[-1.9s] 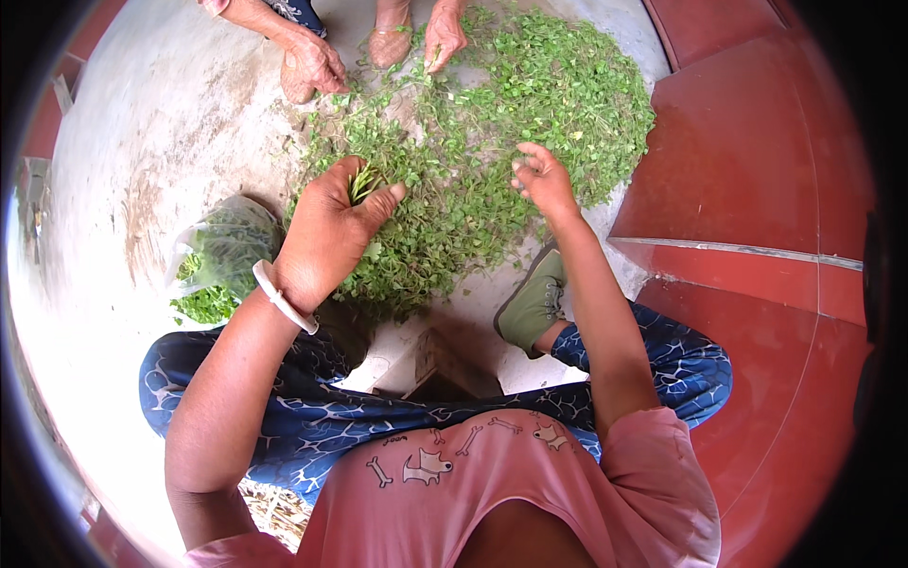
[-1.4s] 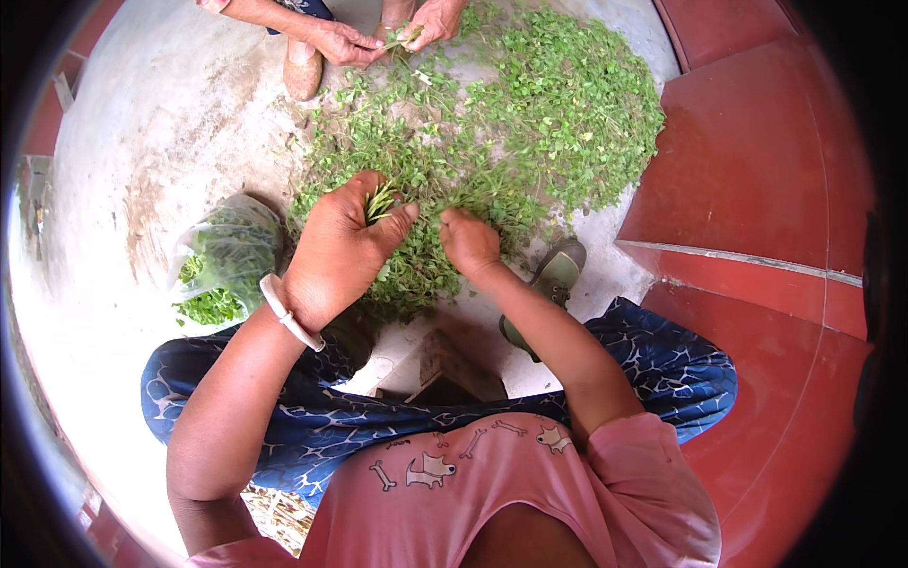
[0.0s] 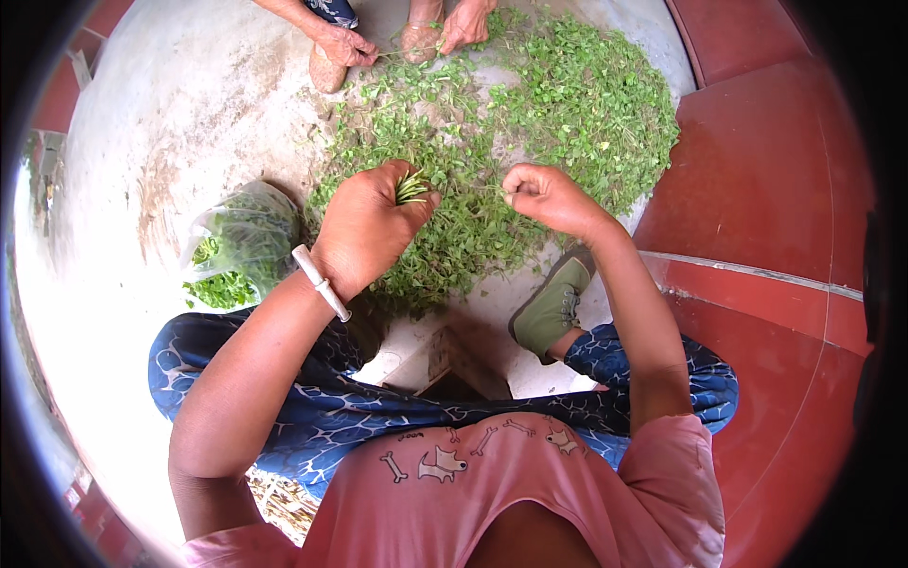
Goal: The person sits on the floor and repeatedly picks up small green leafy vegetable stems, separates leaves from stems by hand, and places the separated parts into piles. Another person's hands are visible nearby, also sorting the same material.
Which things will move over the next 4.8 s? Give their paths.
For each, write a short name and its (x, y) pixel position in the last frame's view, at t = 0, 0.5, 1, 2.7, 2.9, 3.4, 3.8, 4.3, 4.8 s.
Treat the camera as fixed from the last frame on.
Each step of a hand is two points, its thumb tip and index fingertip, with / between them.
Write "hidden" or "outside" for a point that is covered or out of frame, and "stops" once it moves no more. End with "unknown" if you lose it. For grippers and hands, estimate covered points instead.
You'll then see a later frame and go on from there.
bunch of leafy green stems: (411, 189) (440, 201) (433, 193) (418, 197) (423, 201) (397, 163) (383, 145) (372, 142) (382, 153)
thin green sprig: (492, 192) (481, 197) (470, 194) hidden hidden hidden hidden hidden hidden
left hand: (432, 199)/(415, 187) (464, 213)/(451, 209) (473, 208)/(465, 207) (443, 209)/(442, 210) (444, 218)/(442, 217) (415, 169)/(414, 171) (415, 145)/(418, 163) (403, 139)/(407, 156) (409, 160)/(402, 174)
right hand: (506, 199)/(506, 195) (503, 203)/(495, 200) (489, 199)/(481, 199) (490, 197)/(488, 180) (455, 198)/(446, 190) (504, 161)/(488, 159) (517, 160)/(503, 160) (448, 269)/(447, 245) (468, 224)/(474, 213)

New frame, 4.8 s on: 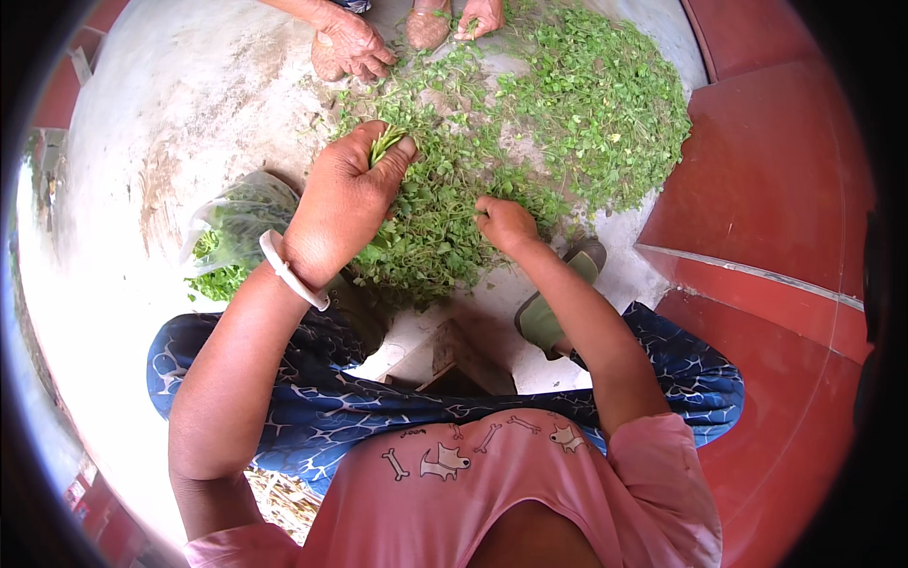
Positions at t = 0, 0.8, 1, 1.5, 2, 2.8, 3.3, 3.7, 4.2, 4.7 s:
bunch of leafy green stems: (384, 143) (410, 192) (407, 191) (407, 174) (396, 162) (423, 218) (405, 207) (398, 205) (409, 209) (415, 205)
long leafy green sprig: hidden (451, 201) (448, 216) (461, 203) (450, 221) (486, 201) (490, 201) (491, 192) (488, 187) (477, 206)
left hand: (413, 150)/(406, 165) (444, 185)/(444, 203) (451, 185)/(450, 196) (450, 180)/(448, 179) (441, 166)/(439, 171) (451, 230)/(422, 212) (413, 212)/(402, 204) (409, 212)/(399, 204) (427, 217)/(420, 224) (450, 208)/(450, 210)
right hand: (474, 216)/(480, 205) (462, 220)/(458, 217) (458, 228)/(460, 219) (486, 219)/(487, 197) (466, 216)/(436, 229) (481, 194)/(458, 192) (499, 179)/(480, 190) (497, 193)/(482, 183) (500, 191)/(486, 194) (500, 179)/(481, 187)

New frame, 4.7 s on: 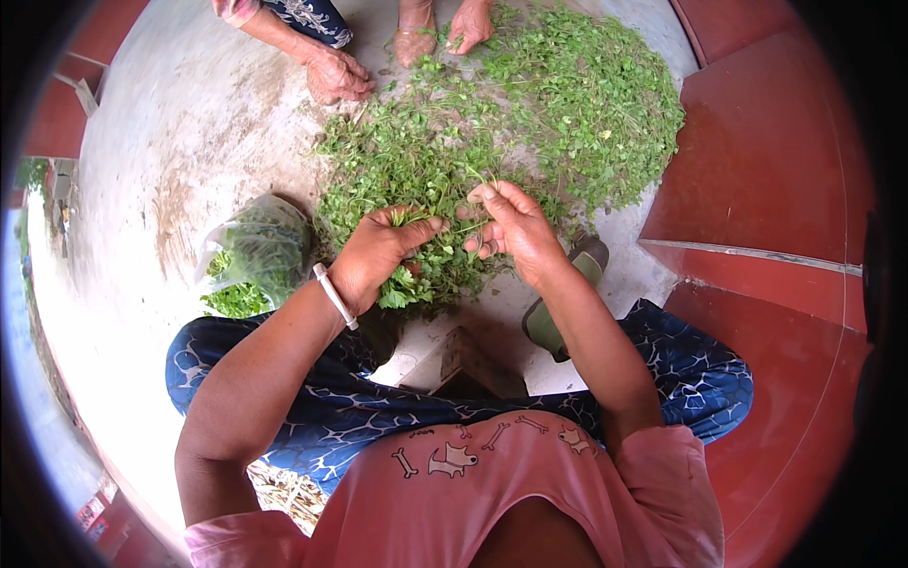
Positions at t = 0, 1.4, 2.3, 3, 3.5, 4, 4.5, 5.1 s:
bunch of leafy green stems: (407, 219) (433, 240) (417, 232) (340, 155) (350, 179) (398, 190) (378, 202) (360, 206)
long leafy green sprig: (470, 216) (460, 236) hidden hidden hidden hidden hidden hidden
curved green sprig: hidden hidden hidden hidden hidden (473, 173) (419, 253) hidden
left hand: (440, 220)/(442, 221) (430, 250)/(446, 219) (421, 239)/(415, 226) (368, 144)/(380, 162) (397, 178)/(381, 182) (431, 192)/(433, 193) (405, 198)/(410, 204) (388, 200)/(394, 217)
right hand: (489, 188)/(473, 196) (455, 240)/(448, 251) (437, 243)/(430, 257) (505, 258)/(506, 254) (552, 188)/(558, 192) (481, 200)/(479, 207) (425, 250)/(424, 256) (483, 192)/(491, 185)

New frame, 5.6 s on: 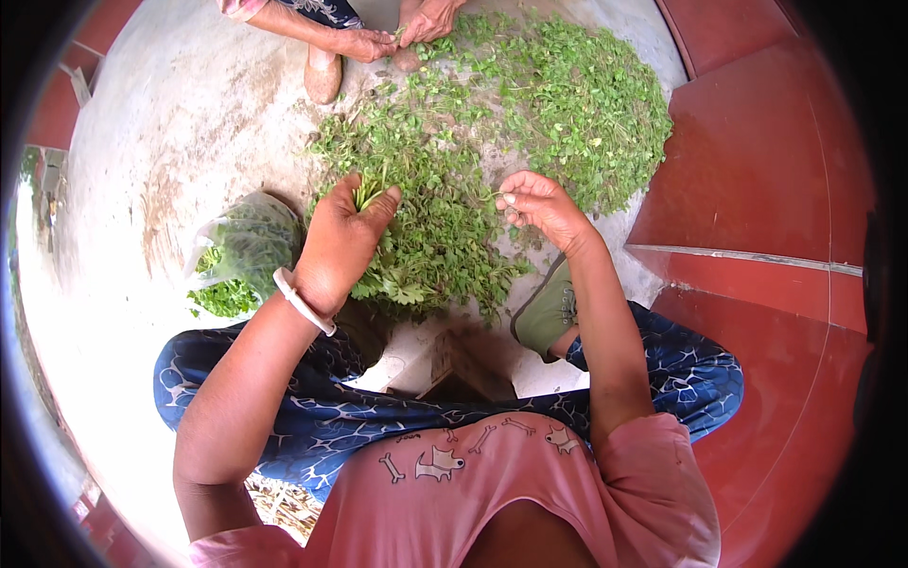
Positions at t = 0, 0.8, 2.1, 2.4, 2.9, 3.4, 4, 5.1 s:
bunch of leafy green stems: (367, 195) (369, 217) (422, 237) (418, 240) (381, 184) (397, 200) (400, 216) (406, 210)
small leafy green sprig: hidden (477, 196) (457, 239) (447, 239) (484, 239) (497, 227) hidden hidden
left hand: (392, 195)/(386, 192) (399, 216)/(386, 224) (422, 248)/(420, 233) (418, 251)/(414, 238) (395, 192)/(382, 175) (415, 211)/(391, 197) (411, 226)/(393, 213) (429, 220)/(412, 213)
right hand: (509, 199)/(504, 194) (469, 199)/(482, 194) (471, 244)/(463, 238) (450, 248)/(440, 242) (488, 212)/(476, 213) (499, 199)/(484, 198) (491, 251)/(496, 225) (495, 207)/(495, 209)

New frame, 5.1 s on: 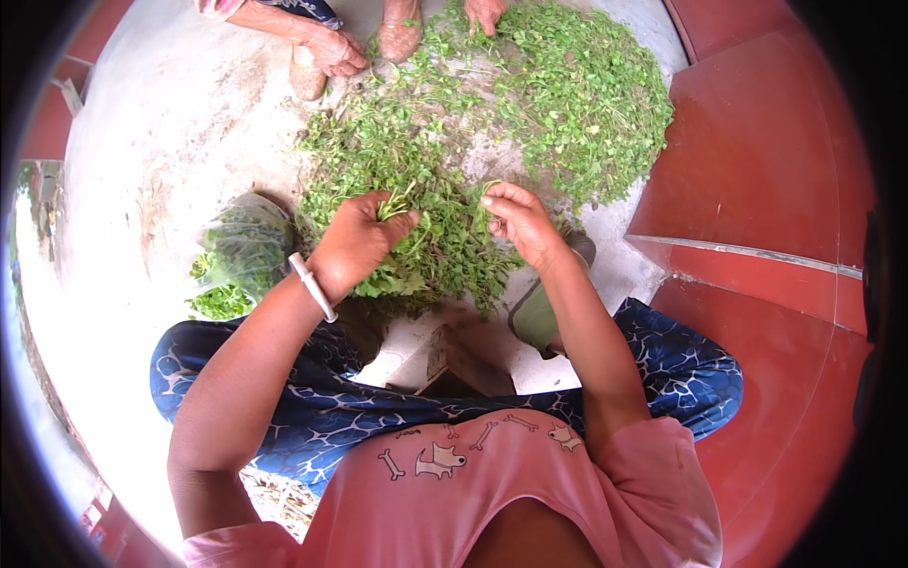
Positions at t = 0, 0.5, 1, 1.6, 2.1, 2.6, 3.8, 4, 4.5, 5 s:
bunch of leafy green stems: (393, 207) (391, 210) (405, 224) (357, 175) (358, 178) (370, 186) (386, 219) (394, 214) (390, 216) (392, 224)
thin green sprig: (482, 196) (428, 224) (427, 225) hidden hidden hidden hidden hidden hidden hidden
left hand: (416, 217)/(400, 210) (416, 220)/(414, 216) (407, 232)/(403, 223) (385, 180)/(390, 178) (383, 180)/(384, 183) (390, 193)/(380, 195) (396, 225)/(389, 210) (402, 223)/(395, 208) (400, 222)/(391, 206) (397, 233)/(390, 214)
right hand: (488, 200)/(488, 202) (418, 232)/(419, 224) (434, 219)/(430, 213) (470, 224)/(474, 223) (457, 259)/(459, 260) (449, 278)/(457, 260) (500, 182)/(502, 175) (523, 179)/(524, 178) (539, 188)/(538, 185) (494, 222)/(500, 203)

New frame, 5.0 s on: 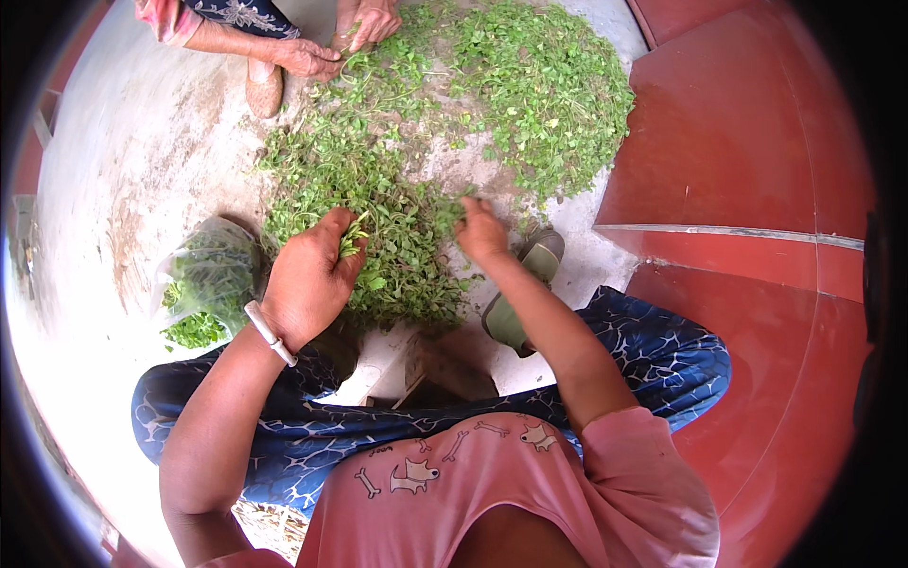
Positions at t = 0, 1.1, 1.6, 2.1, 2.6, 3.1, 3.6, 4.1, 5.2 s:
bunch of leafy green stems: (352, 237) (381, 263) (407, 240) (346, 210) (320, 222) (324, 212) (368, 238) (376, 257) (358, 244)
thin green sprig: hidden hidden hidden hidden hidden (480, 205) (411, 232) (393, 247) hidden
left hand: (358, 246)/(349, 227) (373, 274)/(377, 248) (395, 253)/(400, 225) (354, 213)/(349, 199) (348, 227)/(352, 230) (346, 211)/(343, 210) (388, 248)/(382, 236) (376, 265)/(377, 246) (376, 247)/(364, 247)
right hand: (459, 225)/(464, 205) (530, 173)/(528, 155) (537, 191)/(528, 190) (482, 237)/(486, 216) (492, 215)/(480, 204) (478, 209)/(478, 204) (425, 239)/(433, 235) (399, 259)/(407, 256) (509, 186)/(520, 179)

